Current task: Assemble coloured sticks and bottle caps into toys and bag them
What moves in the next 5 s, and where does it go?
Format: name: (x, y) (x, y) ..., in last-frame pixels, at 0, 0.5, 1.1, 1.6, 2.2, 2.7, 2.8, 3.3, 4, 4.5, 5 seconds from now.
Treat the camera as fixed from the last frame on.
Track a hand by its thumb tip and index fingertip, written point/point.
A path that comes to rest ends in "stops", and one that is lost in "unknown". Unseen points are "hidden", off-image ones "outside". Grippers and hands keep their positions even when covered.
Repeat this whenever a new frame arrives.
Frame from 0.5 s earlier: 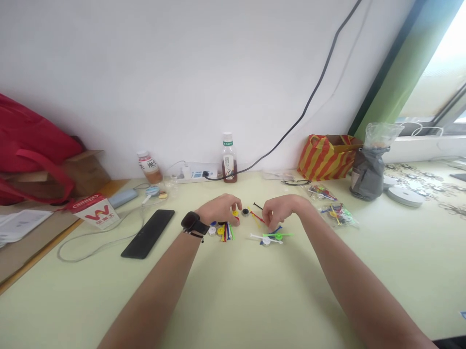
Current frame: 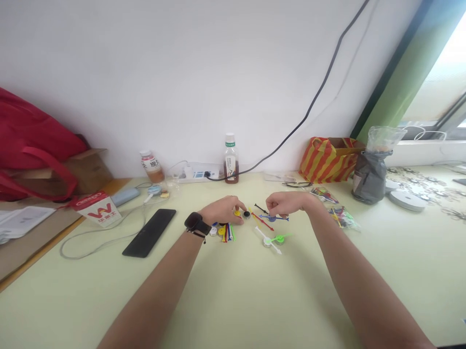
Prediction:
blue plastic stick: (272, 216) (259, 185) (260, 192) (255, 199) (252, 203) (254, 205) (255, 206) (258, 208) stops
blue bottle cap: (272, 218) (250, 191) (251, 191) (253, 207) (249, 221) stops
white plastic stick: (268, 241) (268, 241) (268, 241) (268, 241) (268, 241) (268, 241) (268, 241) (268, 241) (274, 240) (262, 214) (246, 192)
white bottle cap: (267, 242) (267, 242) (267, 242) (267, 242) (267, 242) (267, 242) (267, 242) (267, 242) (269, 238) (260, 214) (244, 191)
left hand: (244, 223)/(246, 211) (259, 197)/(254, 191) (255, 192)/(256, 190) (257, 210)/(252, 209) (243, 220)/(240, 209) (243, 224)/(241, 216) (244, 224)/(242, 216) (243, 220)/(243, 210) (276, 249)/(272, 241) (266, 222)/(264, 215) (253, 202)/(249, 184)
right hand: (274, 219)/(275, 215) (249, 192)/(255, 188) (255, 195)/(254, 189) (254, 197)/(252, 194) (256, 221)/(252, 214) (251, 226)/(246, 216) (250, 225)/(246, 216) (245, 193)/(258, 201) (256, 173)/(272, 187) (256, 184)/(263, 194) (249, 199)/(250, 196)

